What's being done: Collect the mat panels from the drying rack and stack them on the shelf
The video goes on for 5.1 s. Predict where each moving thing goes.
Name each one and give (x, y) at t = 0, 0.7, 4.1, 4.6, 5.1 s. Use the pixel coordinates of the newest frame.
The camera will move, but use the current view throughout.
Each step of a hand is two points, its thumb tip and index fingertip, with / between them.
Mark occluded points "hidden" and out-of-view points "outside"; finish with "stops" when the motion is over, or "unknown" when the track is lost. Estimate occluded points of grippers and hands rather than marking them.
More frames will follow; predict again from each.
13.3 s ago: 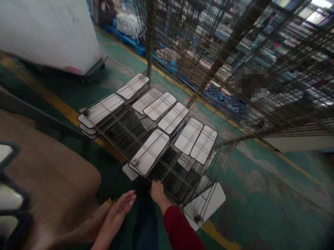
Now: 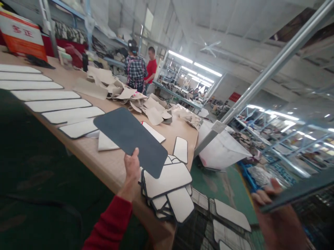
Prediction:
mat panel with dark backing: (130, 141) (159, 149) hidden hidden hidden
white mat panel with dark edge: hidden hidden hidden (196, 150) (152, 126)
white mat panel with dark edge: hidden hidden outside (223, 231) (177, 176)
left hand: (138, 148)/(137, 144) (156, 148)/(154, 146) unknown
right hand: (255, 192)/(258, 179) (177, 182)/(177, 170) outside unknown

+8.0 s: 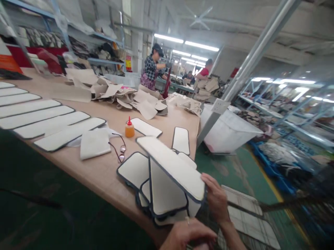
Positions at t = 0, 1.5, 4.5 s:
white mat panel with dark edge: (171, 167) (191, 168) (191, 168)
white mat panel with dark edge: hidden outside (229, 222)
right hand: (208, 186)/(202, 179) outside outside/(251, 236)

